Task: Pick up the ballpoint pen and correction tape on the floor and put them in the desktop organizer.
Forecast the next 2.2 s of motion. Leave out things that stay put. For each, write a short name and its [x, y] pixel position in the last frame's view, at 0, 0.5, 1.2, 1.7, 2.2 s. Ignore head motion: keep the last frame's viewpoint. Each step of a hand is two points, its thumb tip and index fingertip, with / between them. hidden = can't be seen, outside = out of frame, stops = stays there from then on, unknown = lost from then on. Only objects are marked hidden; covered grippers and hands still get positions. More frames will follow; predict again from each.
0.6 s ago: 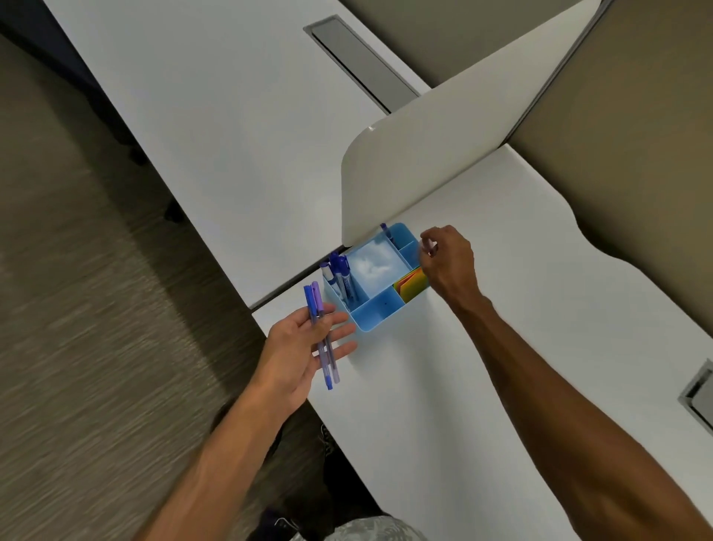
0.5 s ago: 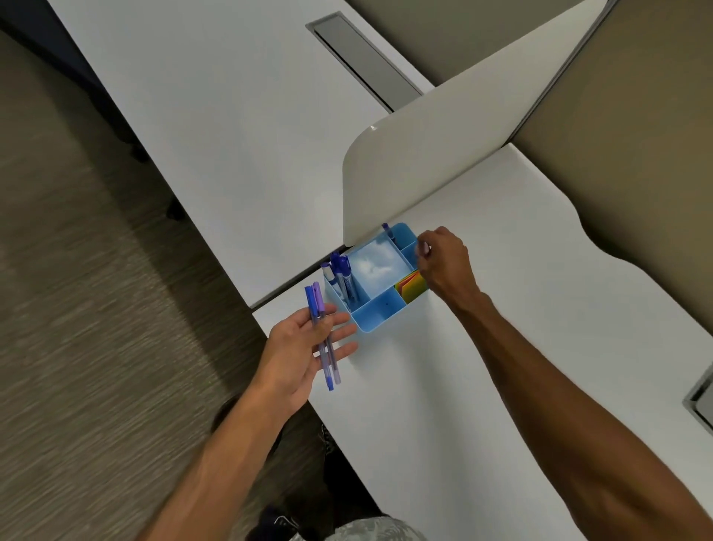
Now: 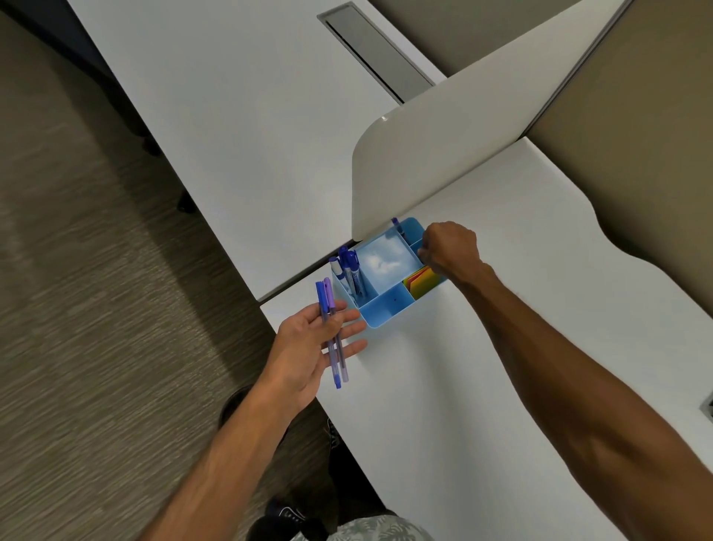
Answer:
pair of blue and purple ballpoint pens: [332, 332] [331, 329] [376, 318] [435, 221] [418, 229]
left hand: [340, 311]/[346, 302] [341, 314]/[349, 302] [373, 329]/[359, 311] [359, 332]/[323, 282] [345, 341]/[308, 297]
right hand: [426, 249]/[432, 251] [411, 241]/[415, 236] [385, 308]/[382, 301] [457, 209]/[457, 202] [425, 221]/[423, 221]

